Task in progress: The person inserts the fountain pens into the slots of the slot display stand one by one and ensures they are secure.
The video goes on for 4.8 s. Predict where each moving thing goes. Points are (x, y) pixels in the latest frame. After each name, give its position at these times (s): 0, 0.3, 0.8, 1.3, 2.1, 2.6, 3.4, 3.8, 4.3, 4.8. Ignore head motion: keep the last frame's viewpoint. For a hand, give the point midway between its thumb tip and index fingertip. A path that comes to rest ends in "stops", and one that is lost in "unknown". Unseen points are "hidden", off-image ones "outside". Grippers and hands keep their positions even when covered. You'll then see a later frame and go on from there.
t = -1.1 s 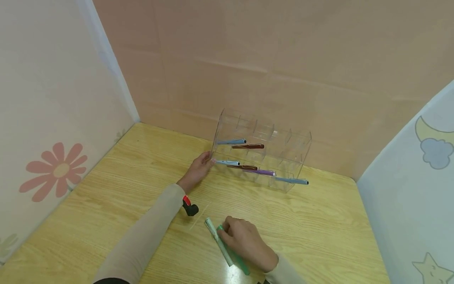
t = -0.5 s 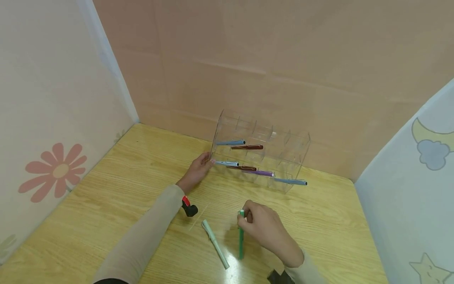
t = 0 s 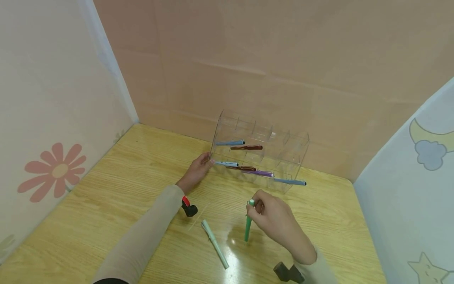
bright green fountain pen: (249, 221) (252, 211) (262, 186) (274, 164) (281, 148) (272, 149) (264, 151) stops
right hand: (253, 210) (259, 202) (275, 183) (291, 164) (298, 147) (286, 148) (278, 151) (278, 153) (280, 154) (284, 151)

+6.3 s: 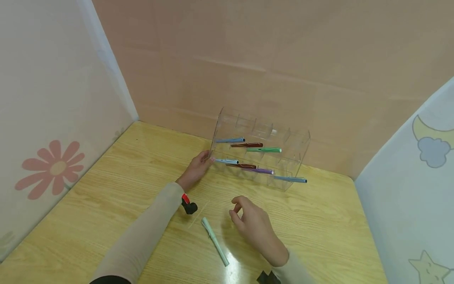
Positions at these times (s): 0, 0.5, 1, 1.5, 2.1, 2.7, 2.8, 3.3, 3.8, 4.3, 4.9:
pale mint fountain pen: (215, 241) (215, 241) (215, 241) (216, 241) (218, 240) (225, 233) (228, 232) (238, 220) (257, 207) (273, 193) (292, 176)
right hand: (234, 210) (221, 225) (207, 233) (206, 232) (211, 231) (216, 223) (217, 222) (231, 213) (253, 198) (274, 183) (301, 166)

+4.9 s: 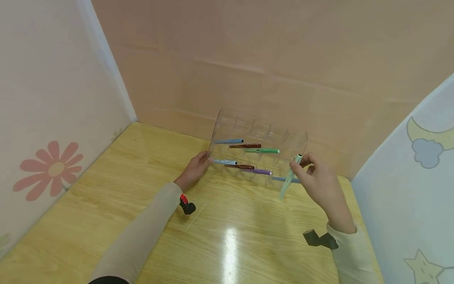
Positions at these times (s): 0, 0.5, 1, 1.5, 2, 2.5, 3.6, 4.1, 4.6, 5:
pale mint fountain pen: (290, 177) (298, 160) (299, 146) (292, 146) (283, 151) (279, 153) stops
right hand: (299, 166) (311, 151) (313, 140) (304, 142) (293, 150) (291, 155) (295, 162) (297, 157) (304, 158) (302, 168)

